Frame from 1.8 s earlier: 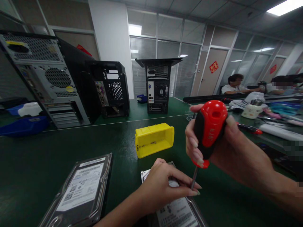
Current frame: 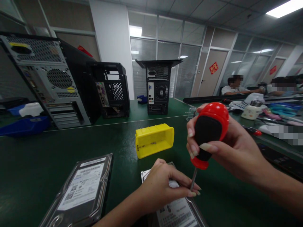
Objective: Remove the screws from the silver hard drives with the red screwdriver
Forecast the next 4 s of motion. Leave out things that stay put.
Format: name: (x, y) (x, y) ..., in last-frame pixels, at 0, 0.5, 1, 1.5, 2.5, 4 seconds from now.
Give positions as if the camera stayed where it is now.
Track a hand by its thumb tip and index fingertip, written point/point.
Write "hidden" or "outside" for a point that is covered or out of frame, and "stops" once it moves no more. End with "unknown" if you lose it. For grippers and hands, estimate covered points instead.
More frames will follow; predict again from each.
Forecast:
red and black screwdriver: (206, 144) (243, 105) (199, 154) (196, 153) (186, 143) (186, 143)
left hand: (199, 196)/(203, 193) (158, 132)/(160, 126) (145, 137)/(140, 126) (143, 136)/(141, 127) (143, 135)/(141, 127) (134, 129)/(131, 119)
right hand: (201, 146)/(197, 116) (235, 110)/(247, 84) (201, 166)/(186, 164) (205, 169)/(180, 160) unknown

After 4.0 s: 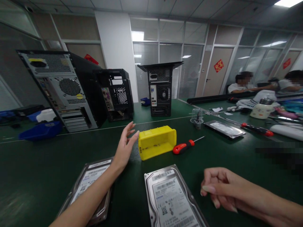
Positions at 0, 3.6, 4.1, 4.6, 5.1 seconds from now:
left hand: (137, 132)/(134, 122) outside/(207, 226) outside outside/(201, 220) outside

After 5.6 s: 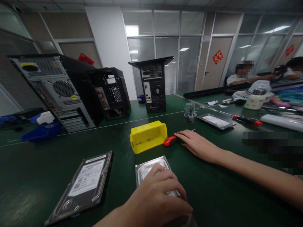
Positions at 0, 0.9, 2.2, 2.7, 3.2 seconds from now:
red and black screwdriver: (174, 139) (201, 151) (207, 164) (215, 162) (228, 160)
left hand: (192, 210)/(195, 212) (178, 198)/(187, 193) unknown
right hand: (182, 147)/(177, 138) (211, 154)/(202, 148) (215, 165)/(206, 152) unknown

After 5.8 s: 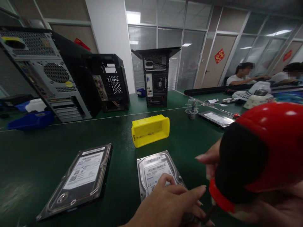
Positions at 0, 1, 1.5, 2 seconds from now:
left hand: (195, 221)/(207, 191) outside/(210, 213) outside/(209, 197) outside/(208, 188)

